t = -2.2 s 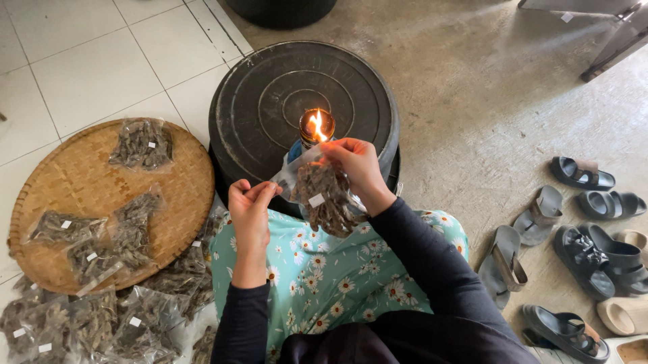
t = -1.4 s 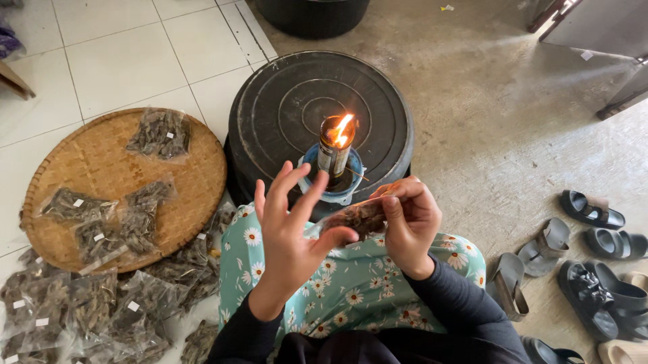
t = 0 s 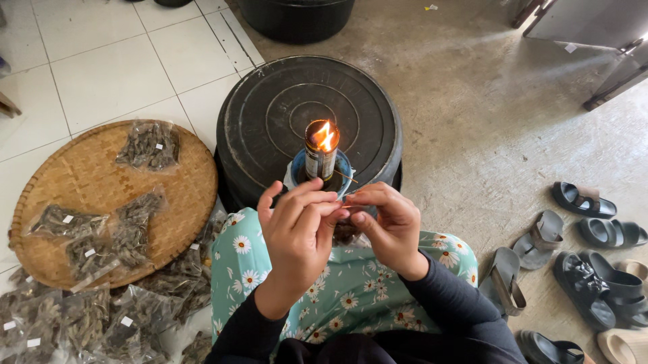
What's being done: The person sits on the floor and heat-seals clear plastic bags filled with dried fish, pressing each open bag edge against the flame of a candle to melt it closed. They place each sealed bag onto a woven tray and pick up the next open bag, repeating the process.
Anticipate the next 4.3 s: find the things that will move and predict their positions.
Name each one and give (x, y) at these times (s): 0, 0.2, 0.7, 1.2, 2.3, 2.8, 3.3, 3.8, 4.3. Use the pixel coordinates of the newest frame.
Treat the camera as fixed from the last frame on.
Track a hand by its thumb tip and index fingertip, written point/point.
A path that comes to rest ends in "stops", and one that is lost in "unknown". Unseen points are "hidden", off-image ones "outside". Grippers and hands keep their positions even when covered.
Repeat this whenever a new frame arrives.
clear plastic bag of dried fish: (345, 229) (347, 222) (347, 218) (342, 204) (369, 188) (369, 186) (367, 185) (364, 185) (359, 186)
left hand: (345, 205)/(335, 207) (338, 208)/(330, 202) (319, 186)/(323, 184) (316, 168)/(324, 171) (332, 159)/(343, 158) (331, 156)/(341, 154) (325, 157)/(336, 155) (320, 161)/(331, 158) (314, 163)/(324, 160)
right hand: (355, 209)/(356, 201) (369, 199)/(366, 196) (382, 171)/(374, 171) (370, 154)/(362, 155) (382, 142)/(377, 145) (378, 137)/(373, 141) (371, 134)/(367, 141) (366, 133)/(362, 141) (362, 134)/(359, 143)

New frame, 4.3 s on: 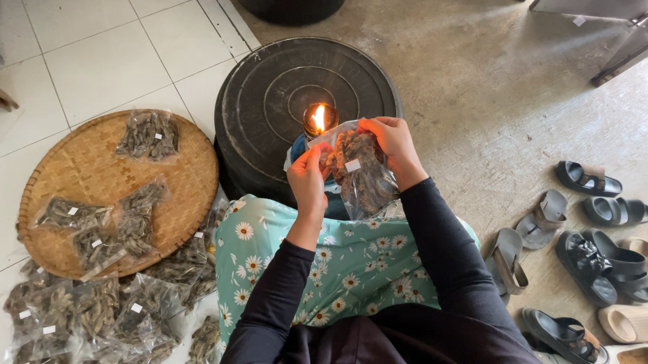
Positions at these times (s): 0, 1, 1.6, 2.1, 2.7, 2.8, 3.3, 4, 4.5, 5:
clear plastic bag of dried fish: (359, 170) (356, 173) (354, 174) (356, 172) (334, 178) (329, 179) (317, 184) (301, 219) (316, 242) (319, 243)
left hand: (314, 149)/(324, 145) (312, 146)/(324, 145) (311, 143)/(323, 147) (313, 143)/(324, 144) (289, 153)/(301, 153) (285, 155)/(297, 155) (275, 158)/(286, 158) (254, 196)/(265, 189) (284, 224)/(287, 213) (287, 233)/(288, 221)
right hand: (362, 117)/(358, 127) (364, 123)/(364, 135) (368, 125)/(366, 136) (367, 120)/(366, 132) (346, 126)/(340, 138) (345, 128)/(338, 140) (337, 138)/(332, 146) (338, 186)/(325, 163) (315, 234)/(322, 188) (293, 266)/(317, 186)

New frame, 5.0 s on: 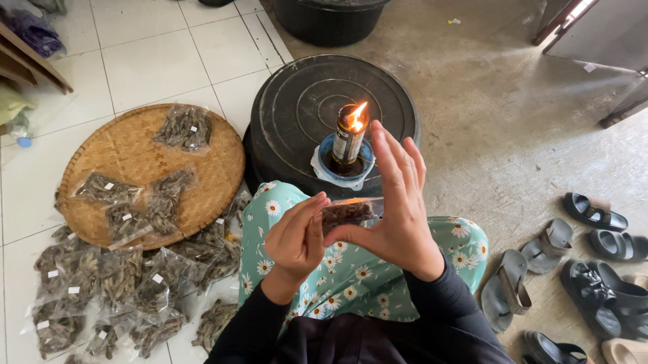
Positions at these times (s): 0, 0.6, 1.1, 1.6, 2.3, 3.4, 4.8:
clear plastic bag of dried fish: (348, 214) (236, 196) (148, 188) (204, 177) stops
thin wooden stick: hidden hidden (375, 163) (404, 127) (385, 126) (385, 128) (389, 131)
left hand: (318, 208)/(321, 197) (192, 197)/(205, 192) (108, 207)/(116, 204) (190, 224)/(182, 225) (366, 255)/(371, 239) (370, 262)/(373, 252) (369, 264)/(373, 252)
right hand: (325, 229)/(356, 159) (405, 164)/(423, 152) (375, 160)/(379, 155) (422, 140)/(421, 134) (416, 124)/(413, 117) stops

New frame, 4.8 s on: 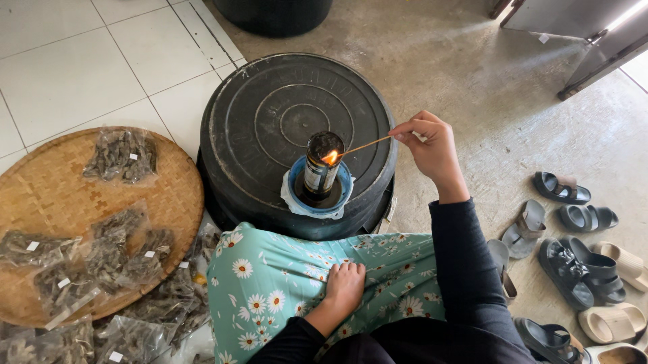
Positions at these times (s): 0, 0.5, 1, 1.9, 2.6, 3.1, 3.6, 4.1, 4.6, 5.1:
thin wooden stick: (364, 146) (366, 142) (367, 145) (365, 144) (366, 146) (368, 144) (370, 144) (374, 137) (375, 173) (347, 193)
left hand: (358, 280)/(360, 266) (358, 279)/(360, 265) (357, 278)/(359, 265) (357, 280)/(359, 265) (358, 279)/(360, 267) (358, 279)/(360, 267) (357, 280)/(360, 263) (359, 278)/(361, 263) (359, 279)/(364, 262) (298, 260)/(295, 234)
right hand: (395, 136)/(392, 131) (400, 133)/(397, 126) (399, 134)/(396, 128) (395, 135)/(392, 129) (397, 137)/(394, 130) (400, 134)/(398, 129) (402, 134)/(400, 130) (411, 134)/(409, 127) (406, 172)/(404, 166) (369, 201)/(382, 190)

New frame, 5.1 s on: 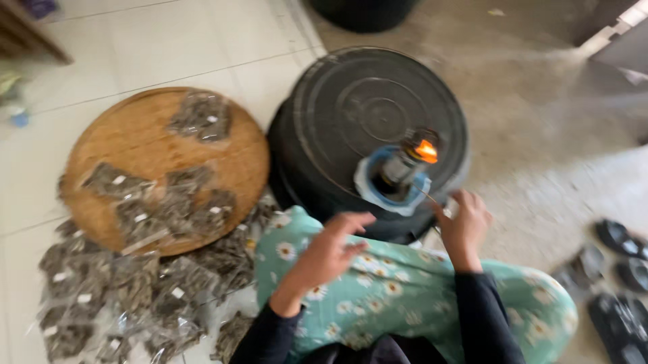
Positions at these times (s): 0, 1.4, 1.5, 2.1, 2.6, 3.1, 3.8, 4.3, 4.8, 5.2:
clear plastic bag of dried fish: (214, 118) (215, 124) (232, 131) (396, 218) (411, 253) (432, 252) (429, 268) (410, 265) stops
left hand: (361, 244)/(362, 220) (242, 119)/(194, 119) (264, 126)/(211, 126) (393, 249)/(366, 196) (403, 233)/(402, 228) (391, 228)/(382, 212) (373, 236)/(355, 209) (397, 237)/(385, 221) (389, 227)/(392, 228) (391, 241)/(397, 228)
right hand: (429, 205)/(445, 197) (362, 228)/(360, 226) (356, 221)/(354, 215) (412, 218)/(417, 200) (442, 235)/(436, 228) (468, 233)/(485, 218) (465, 245)/(462, 240) (453, 245)/(447, 241) (435, 255)/(441, 241) (437, 252)/(443, 242)

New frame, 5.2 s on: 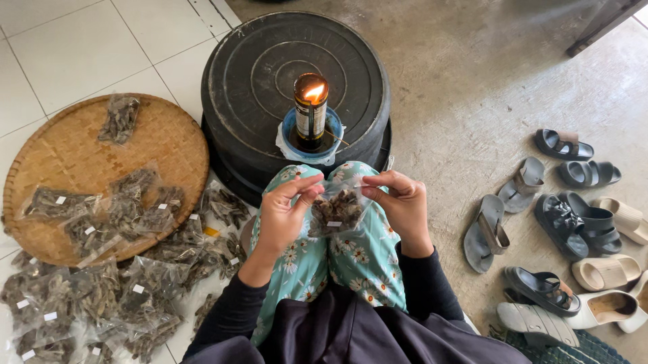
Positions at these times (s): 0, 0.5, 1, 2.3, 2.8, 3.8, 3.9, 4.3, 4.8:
left hand: (315, 190)/(319, 178) (313, 195)/(313, 175) (313, 197)/(315, 190) (344, 196)/(342, 194) (338, 205)/(336, 204) (328, 212)/(328, 207) (317, 211)/(319, 205) (319, 213)/(325, 207) (311, 210)/(313, 204)
right hand: (364, 192)/(365, 181) (361, 193)/(360, 176) (365, 189)/(366, 185) (351, 196)/(348, 186) (352, 204)/(344, 193) (386, 198)/(372, 197) (404, 182)/(390, 183) (346, 208)/(341, 195) (357, 200)/(350, 194)

